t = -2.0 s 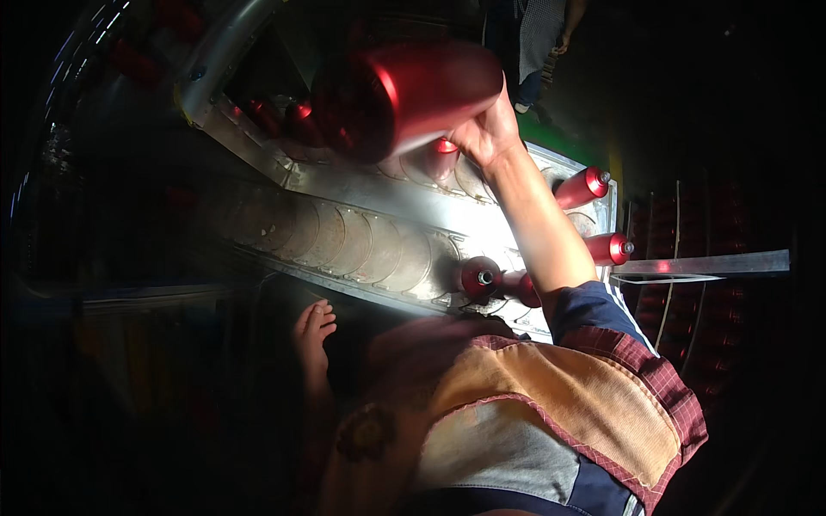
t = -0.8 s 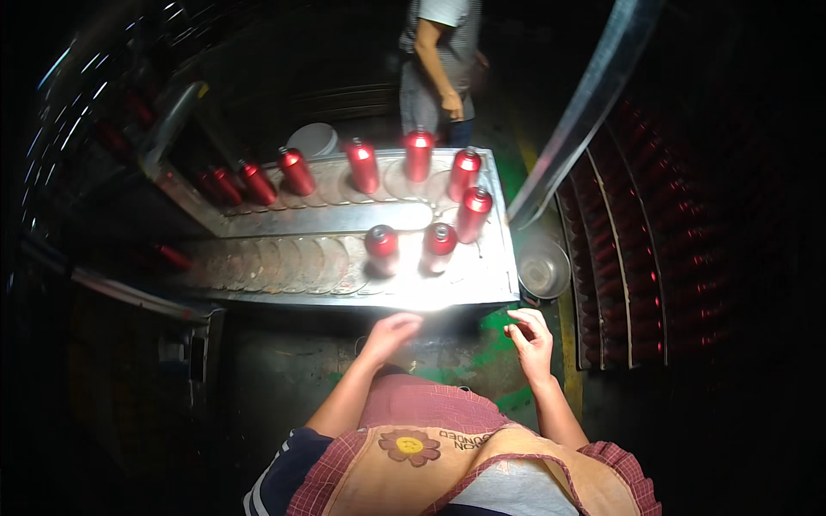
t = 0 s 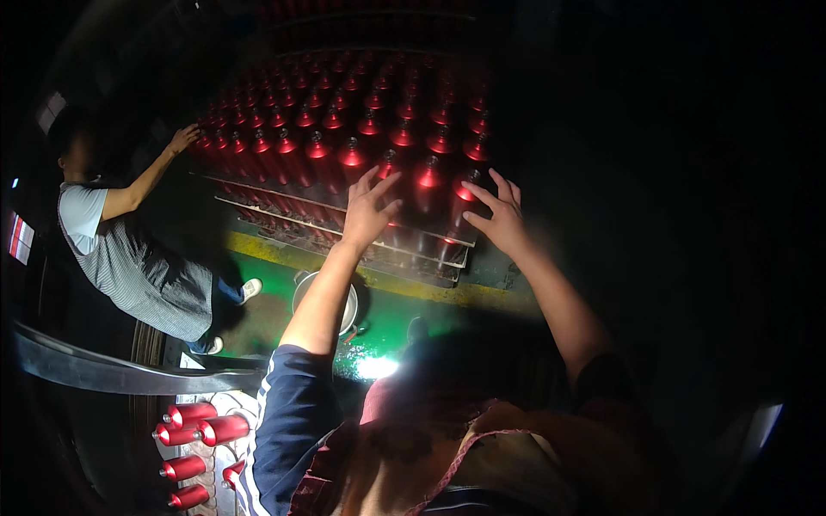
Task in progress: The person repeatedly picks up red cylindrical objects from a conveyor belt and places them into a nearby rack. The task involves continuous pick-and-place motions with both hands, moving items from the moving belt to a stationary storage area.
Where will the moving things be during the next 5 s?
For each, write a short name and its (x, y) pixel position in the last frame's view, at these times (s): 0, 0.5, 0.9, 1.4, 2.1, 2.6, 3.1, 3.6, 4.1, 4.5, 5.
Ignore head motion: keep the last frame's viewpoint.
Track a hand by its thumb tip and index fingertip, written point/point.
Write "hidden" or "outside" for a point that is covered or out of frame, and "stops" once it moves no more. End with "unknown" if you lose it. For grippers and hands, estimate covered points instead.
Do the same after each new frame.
red metal bottle: (388, 174) (389, 198) (319, 292) (235, 274) (393, 475) (268, 497) (246, 462) stops
red metal bottle: (467, 196) (491, 216) (454, 241) (308, 185) (420, 299) (267, 429) (203, 410) stops
red metal bottle: (430, 181) (430, 181) (430, 181) (430, 181) (430, 181) (430, 181) (430, 181) (430, 181) (455, 133) (343, 231) (313, 369)
red metal bottle: (476, 152) (476, 152) (476, 152) (476, 152) (476, 152) (476, 152) (476, 152) (476, 152) (505, 133) (449, 170) (358, 189)
left hand: (396, 205)/(397, 174) (401, 209)/(402, 183) (269, 313)/(265, 293) (230, 288)/(245, 267) (368, 509)/(369, 486) (264, 499)/(249, 500) (307, 469)/(303, 462) (396, 205)/(393, 183) (463, 159)/(462, 137) (300, 235)/(318, 224) (292, 340)/(295, 320)
right hand: (468, 217)/(466, 187) (492, 226)/(491, 204) (487, 198)/(466, 191) (300, 199)/(275, 218) (399, 297)/(392, 311) (270, 468)/(251, 469) (326, 424)/(307, 425) (478, 145)/(472, 117) (498, 145)/(492, 124) (476, 152)/(451, 156) (344, 194)/(327, 200)

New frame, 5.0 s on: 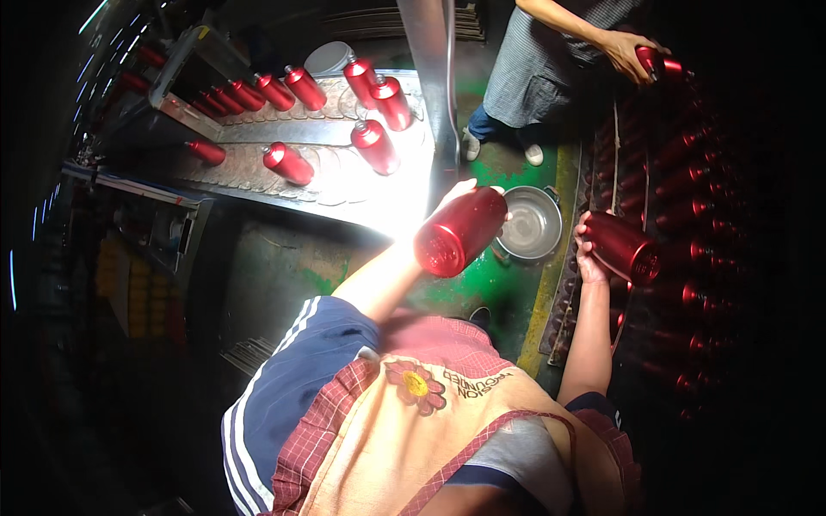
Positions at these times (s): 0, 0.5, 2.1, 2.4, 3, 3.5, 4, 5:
red metal bottle: (460, 231) (255, 182) hidden (402, 121) (402, 121) (402, 121) (402, 121) hidden
red metal bottle: (621, 248) (420, 239) (378, 83) (378, 83) (378, 83) (378, 83) (378, 83) hidden
red metal bottle: hidden hidden (653, 239) (577, 217) (510, 168) (346, 273) (293, 157) hidden
red metal bottle: hidden hidden (654, 332) (620, 331) (609, 235) (542, 294) (329, 157) hidden
left hand: (478, 197)/(498, 197) (245, 171)/(238, 161) (644, 261)/(664, 255) (587, 172)/(591, 167) (523, 152)/(543, 162) (318, 231)/(334, 229) (304, 157)/(297, 144) (697, 321)/(709, 315)
right hand: (614, 229)/(608, 212) (406, 179)/(395, 177) (644, 324)/(663, 318) (645, 353)/(652, 344) (609, 217)/(587, 199) (545, 263)/(526, 260) (324, 177)/(317, 158) (703, 368)/(716, 365)

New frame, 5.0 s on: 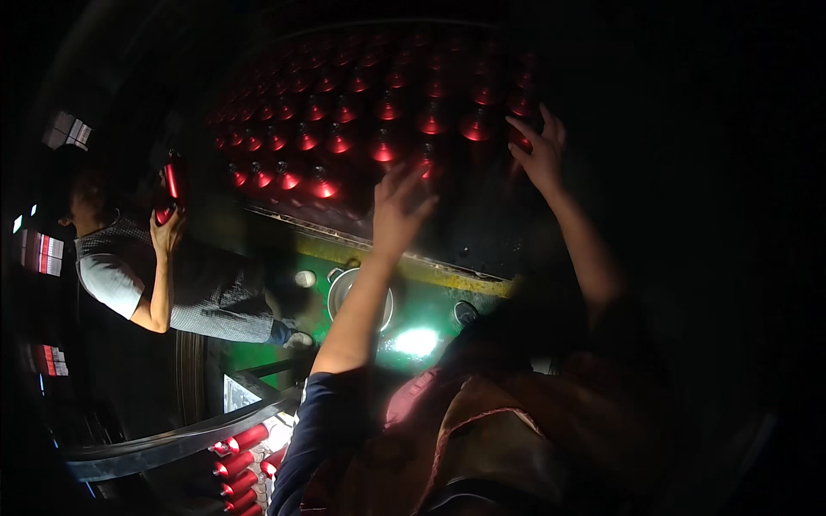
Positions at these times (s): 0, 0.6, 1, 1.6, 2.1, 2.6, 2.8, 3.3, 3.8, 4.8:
red metal bottle: (423, 170) (369, 264) (292, 305) (384, 209) (390, 183) stops
red metal bottle: (520, 139) (490, 211) (345, 260) (491, 187) (513, 179) stops
red metal bottle: hidden (382, 137) (382, 137) (382, 137) (382, 137) (357, 144) (302, 227) (279, 325) (350, 242) (443, 197)
red metal bottle: hidden hidden hidden hidden (504, 86) (484, 97) (471, 106) (324, 312) (489, 237) (491, 223)
left hand: (419, 212)/(412, 184) (325, 249)/(326, 234) (284, 287)/(297, 272) (386, 212)/(383, 190) (406, 150)/(401, 124) (369, 151)/(361, 130) (252, 226)/(247, 205) (282, 316)/(295, 306) (324, 225)/(322, 207) (349, 171)/(340, 150)
right hand: (512, 149)/(509, 125) (518, 167)/(507, 159) (318, 258)/(302, 261) (473, 187)/(467, 166) (489, 132)/(476, 107) (487, 102)/(474, 81) (506, 87)/(492, 52) (313, 279)/(307, 283) (475, 248)/(466, 225) (424, 122)/(410, 104)

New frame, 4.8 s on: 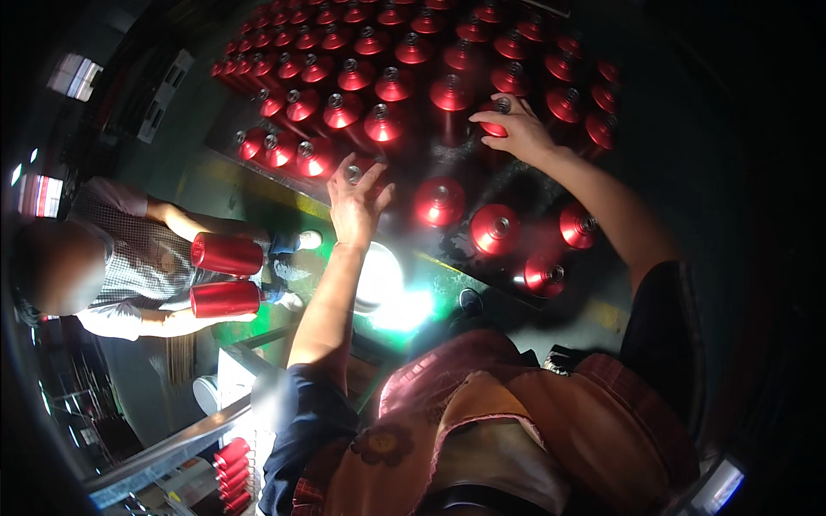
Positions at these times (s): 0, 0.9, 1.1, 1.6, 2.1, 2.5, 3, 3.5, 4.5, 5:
red metal bottle: (439, 204) (439, 204) (439, 204) (439, 204) (439, 204) (439, 204) (459, 226) (410, 368) (357, 515) (317, 506)
red metal bottle: (494, 230) (494, 230) (494, 230) (494, 230) (494, 230) (494, 230) (494, 230) (510, 333) (340, 502) (325, 497)
red metal bottle: (542, 275) (542, 275) (542, 275) (542, 275) (542, 275) (542, 275) (555, 278) (471, 378) (345, 479) (340, 480)
red metal bottle: (361, 183) (280, 316) (278, 313) (308, 265) (378, 182) (375, 196) (381, 334) (390, 433) outside outside
red metal bottle: (497, 121) (304, 295) (315, 295) (522, 187) (498, 148) (515, 169) (515, 169) hidden hidden hidden
left hand: (389, 191)/(380, 164) (290, 306)/(300, 297) (289, 301)/(298, 291) (267, 243)/(270, 221) (399, 191)/(398, 171) (383, 162)/(383, 147) (470, 247)/(465, 226) (400, 411)/(396, 400) outside (312, 512)/(308, 512)
right hand: (487, 140)/(474, 115) (312, 283)/(293, 290) (312, 281)/(291, 289) (594, 153)/(588, 107) (493, 166)/(477, 147) (560, 195)/(552, 177) (583, 295)/(565, 268) (521, 354)/(514, 348) (336, 513)/(332, 514) (326, 509)/(320, 504)

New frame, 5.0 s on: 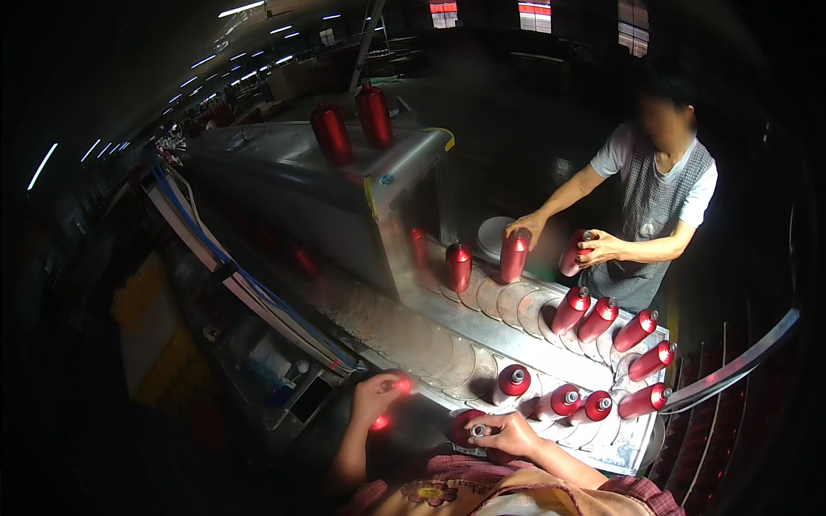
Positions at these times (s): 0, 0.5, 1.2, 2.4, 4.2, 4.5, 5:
red metal bottle: (398, 386) (435, 364) (465, 350) (526, 372) hidden hidden hidden
red metal bottle: (467, 428) (487, 411) (505, 376) (578, 384) hidden hidden hidden
red metal bottle: (498, 450) (509, 445) (509, 423) (600, 391) hidden hidden hidden
red metal bottle: (377, 419) (408, 389) (428, 370) (488, 352) hidden hidden hidden
red metal bottle: hidden hidden hidden hidden (749, 420) (748, 423) (727, 399)
red metal bottle: hidden hidden hidden hidden (740, 395) (724, 388) (684, 374)
left hand: (402, 386)/(400, 378) (446, 368)/(445, 362) (470, 348)/(472, 341) (512, 327)/(518, 322) (754, 399)/(761, 391) (749, 371)/(749, 362) (708, 374)/(709, 379)
right hand: (472, 442)/(470, 427) (487, 420)/(492, 407) (506, 379)/(507, 365) (616, 402)/(624, 389) (756, 411)/(764, 403) unknown

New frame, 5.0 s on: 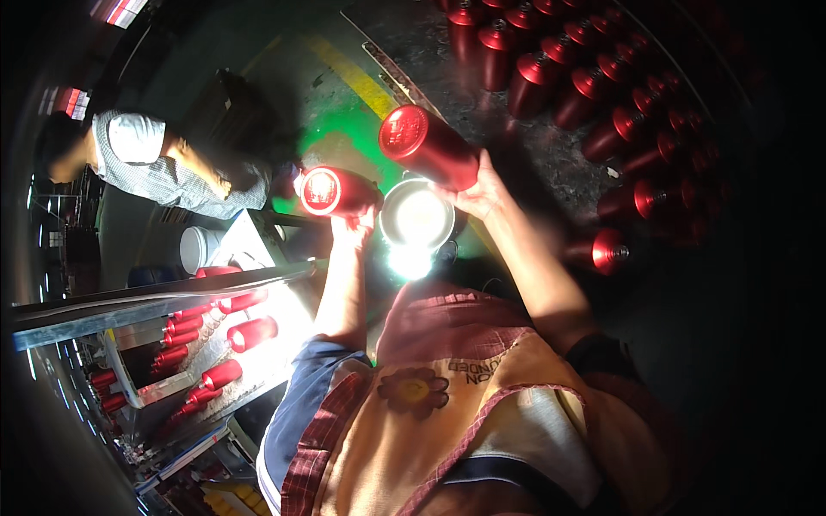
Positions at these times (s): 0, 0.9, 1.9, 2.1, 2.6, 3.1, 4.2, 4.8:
red metal bottle: (430, 148) (535, 166) (593, 160) stops
red metal bottle: (338, 192) (431, 134) (552, 122) stops
red metal bottle: hidden hidden (558, 66) (555, 63) (484, 94) (404, 197) (350, 175) (590, 184)
red metal bottle: hidden hidden hidden hidden (670, 109) hidden (527, 182) (660, 245)
left hand: (328, 194)/(348, 184) (420, 101)/(421, 83) (565, 93)/(579, 78) (567, 89)/(580, 70) (494, 108)/(464, 57) (344, 230)/(344, 197) (363, 154)/(384, 149) (595, 200)/(608, 188)
right hand: (463, 141)/(438, 149) (533, 157)/(542, 133) (624, 115)/(624, 98) (626, 117)/(629, 102) (665, 107)/(668, 83) (744, 168)/(745, 128) (560, 150)/(540, 138) (648, 246)/(661, 232)

